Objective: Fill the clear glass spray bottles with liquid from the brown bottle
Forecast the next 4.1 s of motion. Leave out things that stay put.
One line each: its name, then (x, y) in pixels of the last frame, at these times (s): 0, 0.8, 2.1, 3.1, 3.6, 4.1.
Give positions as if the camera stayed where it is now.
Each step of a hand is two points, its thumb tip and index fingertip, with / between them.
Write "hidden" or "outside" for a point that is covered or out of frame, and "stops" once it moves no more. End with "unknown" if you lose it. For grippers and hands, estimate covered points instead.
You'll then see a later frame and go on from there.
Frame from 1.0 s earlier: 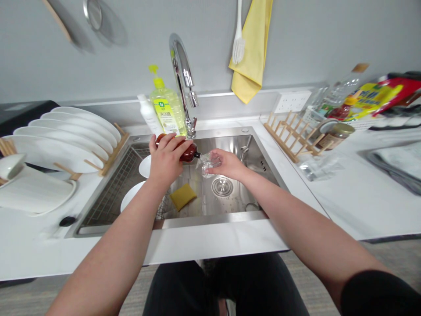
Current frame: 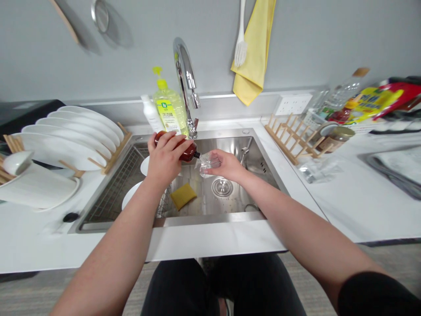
brown bottle: (178, 147) (177, 142) (177, 132) (179, 126) (182, 126) (184, 123)
left hand: (180, 155)/(194, 141) (178, 152)/(197, 139) (179, 144)/(201, 135) (184, 140)/(205, 135) (187, 141)/(207, 136) (190, 141)/(211, 136)
right hand: (204, 173)/(207, 158) (203, 171)/(208, 155) (202, 169)/(207, 151) stops

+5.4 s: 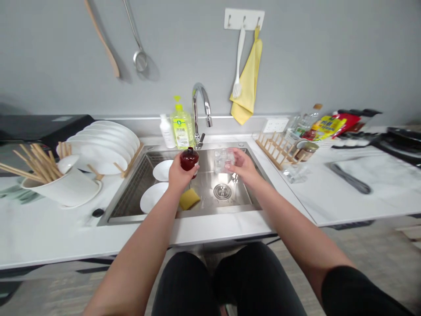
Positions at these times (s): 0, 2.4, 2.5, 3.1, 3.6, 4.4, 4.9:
brown bottle: (189, 160) (30, 230) stops
clear glass spray bottle: (225, 161) (242, 225) (242, 224) (243, 222) (242, 222) (242, 221) (246, 219)
white spray pump with tube: (89, 222) (89, 222) (89, 222) (119, 217) (153, 210) (224, 206) (235, 207)
left hand: (197, 167)/(186, 154) (41, 240)/outside (44, 241)/outside (89, 229)/(79, 225) (168, 224)/(160, 209) (240, 220)/(234, 208) (244, 222)/(251, 210)
right hand: (224, 168)/(227, 154) (249, 240)/(246, 199) (249, 240)/(246, 199) (245, 241)/(245, 202) (244, 236)/(244, 202) stops

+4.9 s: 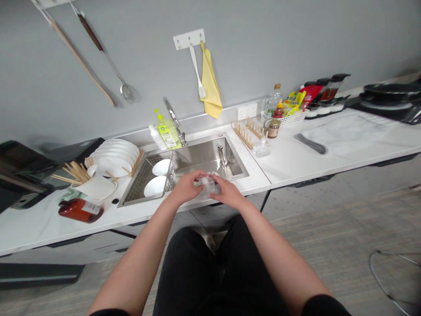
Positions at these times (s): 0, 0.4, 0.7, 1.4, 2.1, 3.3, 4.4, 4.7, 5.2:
black bottle cap: (115, 201) (115, 201) (115, 201) (115, 201) (115, 201) hidden (38, 208) (53, 205) (59, 208)
left hand: (204, 187)/(209, 178) (208, 186)/(204, 170) (206, 187)/(201, 168) (205, 186)/(201, 168) (208, 185)/(203, 173) (122, 199)/(118, 191) (50, 201)/(41, 199) (63, 201)/(57, 200) (71, 200)/(65, 199)

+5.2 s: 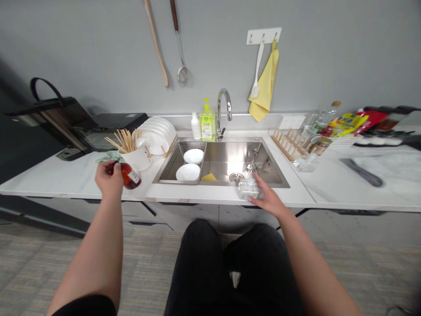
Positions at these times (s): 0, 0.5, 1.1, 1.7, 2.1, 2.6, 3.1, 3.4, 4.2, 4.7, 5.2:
brown bottle: (128, 176) (167, 203) (248, 260) (261, 273) (269, 286) (261, 286) (221, 235) (212, 223) (230, 184) (291, 174) (298, 166)
clear glass spray bottle: (248, 188) (250, 188) (251, 191) (251, 191) (251, 191) (251, 191) (251, 191) (251, 190) (320, 176) (323, 176) (324, 173)
white spray pump with tube: (250, 183) (253, 183) (254, 185) (254, 185) (254, 185) (254, 185) (254, 185) (252, 183) (318, 161) (319, 161) (321, 158)
black bottle cap: (110, 169) (150, 196) (255, 267) outside (276, 295) (265, 294) (218, 218) (208, 206) (233, 174) (300, 162) (309, 155)
right hand: (248, 199)/(254, 174) (256, 196)/(269, 168) (240, 273)/(249, 233) (254, 282)/(263, 252) (257, 312)/(265, 258) outside/(250, 253) (246, 230)/(254, 198) (247, 204)/(256, 173) (314, 184)/(328, 173) (319, 183)/(332, 172) (317, 182)/(336, 174)

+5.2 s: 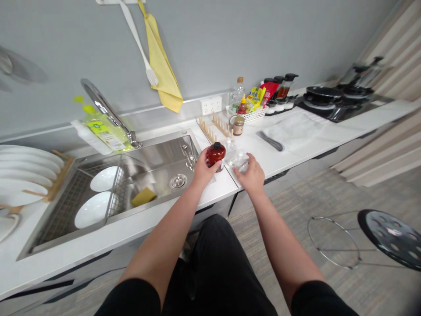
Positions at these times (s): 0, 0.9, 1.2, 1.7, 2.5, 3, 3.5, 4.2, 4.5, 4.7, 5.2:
brown bottle: (215, 157) (216, 157) (216, 157) (216, 157) (216, 157) (216, 157) (212, 157) (170, 195) (153, 202) (155, 203) (148, 198)
clear glass spray bottle: (237, 158) (237, 161) (227, 166) stops
white spray pump with tube: (230, 144) (239, 151) (231, 157) stops
black bottle cap: (217, 146) (216, 145) (216, 145) (216, 145) (216, 145) (216, 145) (201, 158) (173, 183) (152, 191) (149, 190) (140, 188)
left hand: (221, 163)/(211, 148) (203, 188)/(196, 169) (151, 194)/(143, 208) (126, 191)/(133, 209) (139, 191)/(137, 209) (137, 191)/(138, 209) (135, 189)/(140, 208) (151, 201)/(152, 192) (164, 217)/(152, 189) (164, 215)/(152, 193) (150, 217)/(149, 192)
right hand: (234, 168)/(247, 154) (230, 167)/(247, 158) (222, 182)/(229, 190) (173, 187)/(192, 190) (173, 189)/(186, 191) (217, 176)/(221, 171) (206, 151)/(211, 145) (167, 187)/(168, 185) (141, 195)/(152, 192) (141, 190)/(161, 187) (119, 191)/(143, 188)

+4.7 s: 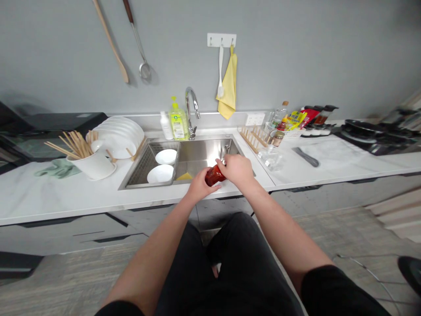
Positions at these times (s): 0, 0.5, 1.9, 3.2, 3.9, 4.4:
black bottle cap: (222, 161) (216, 159) (221, 163) (225, 180) (212, 196) (191, 196)
left hand: (220, 186)/(213, 168) (215, 182)/(211, 167) (219, 184)/(213, 168) (218, 192)/(207, 176) (214, 203)/(217, 191) (192, 199)/(192, 191)
right hand: (218, 160)/(225, 164) (207, 156)/(215, 160) (222, 165)/(214, 164) (223, 183)/(222, 178) (210, 200)/(211, 192) (210, 193)/(210, 193)

